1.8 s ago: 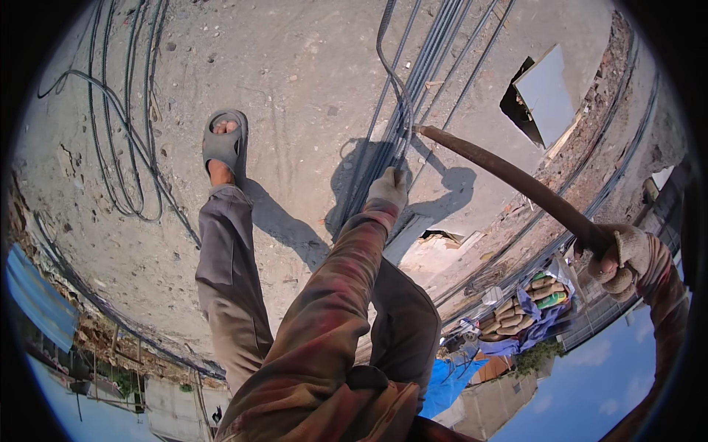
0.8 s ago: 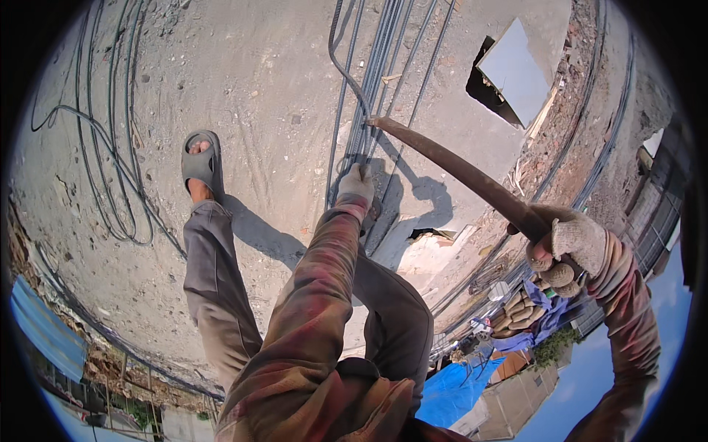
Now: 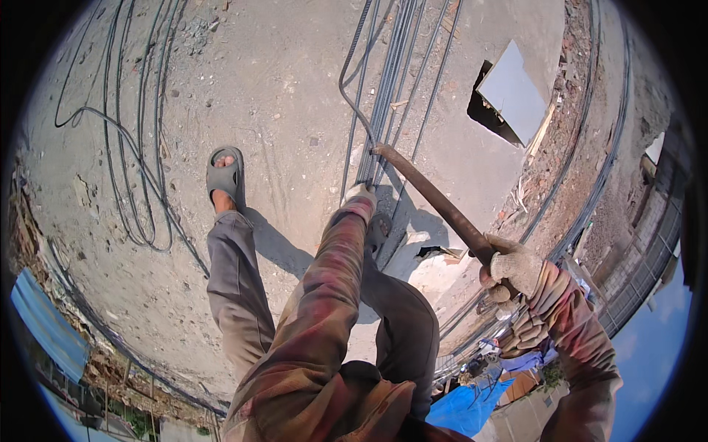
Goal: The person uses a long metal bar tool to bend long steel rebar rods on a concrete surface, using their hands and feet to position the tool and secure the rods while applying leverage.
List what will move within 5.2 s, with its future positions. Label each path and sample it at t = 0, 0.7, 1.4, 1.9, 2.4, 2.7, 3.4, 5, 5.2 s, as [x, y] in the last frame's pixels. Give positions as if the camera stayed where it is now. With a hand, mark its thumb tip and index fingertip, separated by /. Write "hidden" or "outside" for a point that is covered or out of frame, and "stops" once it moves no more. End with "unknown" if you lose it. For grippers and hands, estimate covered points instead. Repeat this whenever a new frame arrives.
long rusty metal bending bar: [437, 200] [420, 207] [409, 209] [420, 205] [432, 215] [445, 222] [388, 221] [381, 240] [375, 238]
long steel rebar with bent end: [346, 95] [340, 107] [343, 105] [351, 111] [337, 106] [378, 94] [327, 71] [327, 69] [321, 64]
left hand: [373, 184]/[365, 187] [345, 199]/[340, 201] [353, 198]/[349, 204] [370, 198]/[366, 203] [364, 187]/[350, 180] [335, 68]/[311, 53] outside outside/[331, 3] outside/[321, 1]
right hand: [487, 270]/[474, 251] [503, 275]/[480, 269] [474, 302]/[466, 289] [481, 281]/[474, 275] [476, 284]/[464, 269] [460, 275]/[453, 269] [403, 329]/[405, 314] [389, 339]/[404, 327] [374, 335]/[392, 319]

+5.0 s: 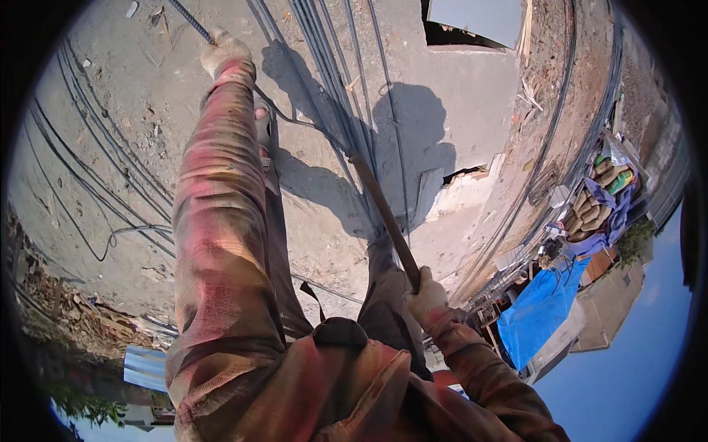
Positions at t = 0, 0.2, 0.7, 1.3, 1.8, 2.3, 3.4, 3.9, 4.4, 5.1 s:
long rusty metal bending bar: [385, 214] [381, 211] [376, 212] [375, 213] [362, 220] [367, 214] [358, 201] [379, 209] [378, 198] [405, 226]
long steel rebar with bent end: [268, 102] [261, 96] [255, 92] [251, 91] [230, 92] [232, 73] [212, 87] [267, 62] [304, 85] [260, 151]
left hand: [217, 29]/[225, 42] [210, 30]/[216, 44] [197, 29]/[210, 41] [200, 30]/[209, 44] [183, 36]/[183, 46] [373, 234]/[348, 224] [365, 220]/[343, 214] [248, 25]/[263, 26] [313, 55]/[311, 59] [278, 190]/[277, 197]
right hand: [408, 293]/[421, 279] [400, 290]/[413, 271] [394, 292]/[409, 275] [393, 292]/[407, 274] [372, 300]/[387, 284] [377, 289]/[391, 273] [366, 276]/[374, 260] [388, 275]/[389, 264] [405, 267]/[401, 260] [442, 292]/[435, 271]

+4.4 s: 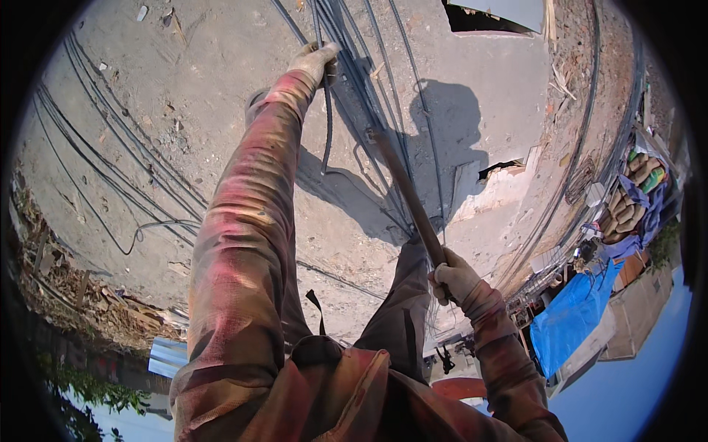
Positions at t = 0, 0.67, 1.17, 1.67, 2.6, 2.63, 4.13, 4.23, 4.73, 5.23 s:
long rusty metal bending bar: [408, 196] [437, 226] [481, 241] [475, 266] [455, 234] [451, 239] [482, 214] [484, 219] [458, 191] [449, 186]
long steel rebar with bent end: [325, 77] [281, 146] [336, 137] [386, 98] [382, 78] [381, 80] [390, 78] [399, 104] [396, 91] [392, 89]
left hand: [331, 46]/[330, 51] [302, 187]/[302, 195] [351, 180]/[351, 171] [391, 179]/[382, 175] [399, 161]/[396, 154] [397, 161]/[394, 154] [428, 150]/[411, 140] [455, 167]/[445, 169] [477, 196]/[467, 191] [471, 195]/[457, 186]
right hand: [437, 272]/[433, 263] [476, 300]/[469, 277] [521, 325]/[510, 306] [529, 362]/[516, 337] [489, 338]/[482, 309] [482, 338]/[475, 309] [512, 278]/[506, 268] [510, 278]/[505, 268] [482, 257]/[480, 253] [474, 256]/[468, 240]

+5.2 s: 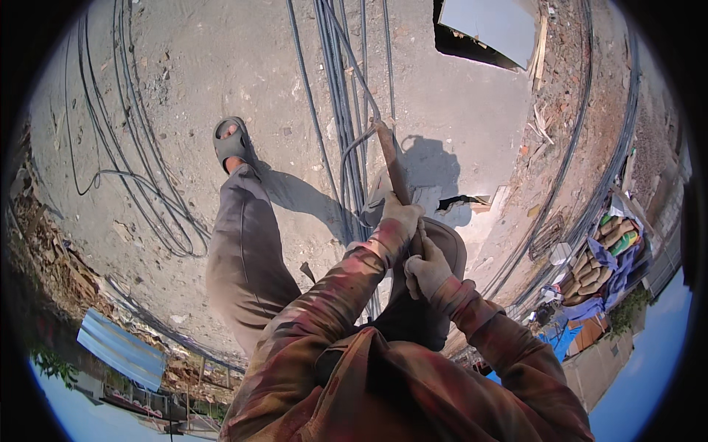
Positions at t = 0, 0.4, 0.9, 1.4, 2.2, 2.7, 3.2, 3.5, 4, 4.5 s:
long rusty metal bending bar: [399, 186] [395, 195] [372, 199] [374, 196] [366, 206] [352, 204] [357, 203] [352, 200] [345, 195] [340, 198]
long steel rebar with bent end: [360, 77] [363, 80] [369, 89] [379, 95] [370, 98] [351, 96] [349, 101] [348, 94] [341, 95] [336, 89]
left hand: [424, 205]/[410, 195] [404, 231]/[396, 233] [346, 240]/[352, 247] [356, 245]/[352, 242] [384, 296]/[374, 290] [369, 294]/[355, 284] [376, 292]/[363, 284] [368, 290]/[354, 280] [354, 271]/[345, 267] [349, 279]/[345, 272]
right hand: [416, 262]/[411, 245] [387, 251]/[385, 242] [344, 241]/[352, 237] [362, 255]/[357, 253] [345, 245]/[349, 240] [343, 248]/[348, 237] [349, 252]/[358, 241] [344, 249]/[353, 239] [335, 246]/[343, 228] [331, 246]/[336, 233]

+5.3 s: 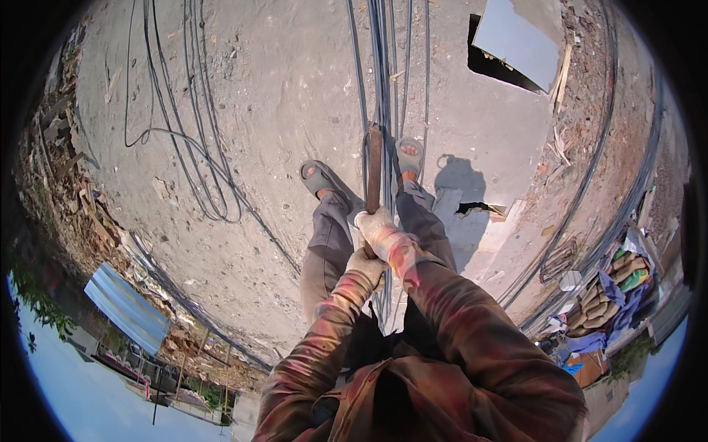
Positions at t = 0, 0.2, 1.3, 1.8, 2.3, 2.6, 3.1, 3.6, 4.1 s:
long rusty metal bending bar: [374, 182] [378, 179] [380, 159] [378, 162] [378, 167] [368, 159] [369, 167] [349, 165] [375, 173]
long steel rebar with bent end: [377, 94] [379, 92] [375, 84] [374, 82] [375, 80] [379, 77] [373, 80] [361, 82] [371, 85]
left hand: [389, 260]/[383, 254] [401, 255]/[392, 251] [403, 229]/[401, 235] [390, 228]/[381, 215] [390, 236]/[380, 227] [378, 228]/[362, 222] [378, 231]/[361, 225] [349, 232]/[339, 225] [386, 239]/[373, 232]
right hand: [362, 214]/[366, 214] [365, 208]/[369, 210] [365, 184]/[366, 195] [363, 188]/[363, 196] [364, 197]/[364, 198] [346, 180]/[358, 185] [348, 201]/[352, 203] [331, 194]/[336, 194] [361, 208]/[361, 213]

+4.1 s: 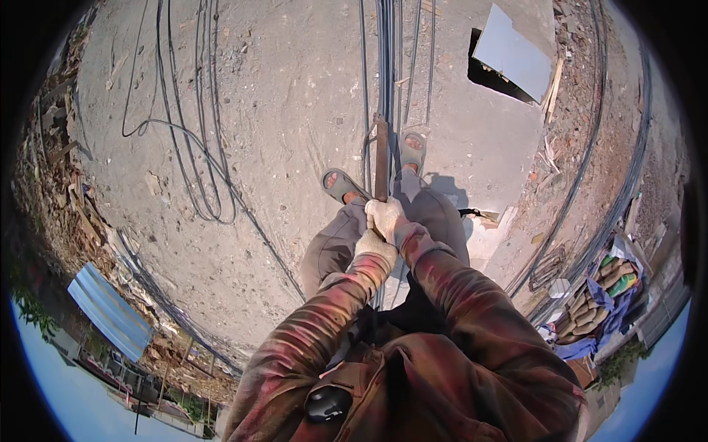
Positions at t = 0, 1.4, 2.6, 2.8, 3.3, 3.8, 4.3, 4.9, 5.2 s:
long rusty metal bending bar: [382, 171] [384, 173] [373, 156] [383, 149] [405, 149] [370, 140] [353, 149] [341, 153] [377, 159]
long steel rebar with bent end: [382, 86] [381, 86] [385, 75] [389, 80] [388, 74] [387, 66] [327, 71] [324, 75] [335, 75]
left hand: [391, 236]/[377, 230] [398, 240]/[376, 229] [381, 214]/[372, 207] [394, 203]/[381, 195] [436, 197]/[420, 186] [374, 206]/[360, 200] [383, 202]/[372, 199] [365, 213]/[365, 209] [423, 220]/[414, 211]
right hand: [366, 205]/[366, 210] [372, 212]/[373, 212] [354, 190]/[357, 192] [365, 176]/[364, 180] [400, 172]/[398, 178] [339, 173]/[340, 179] [350, 176]/[352, 180] [338, 178]/[344, 178] [384, 190]/[390, 182]

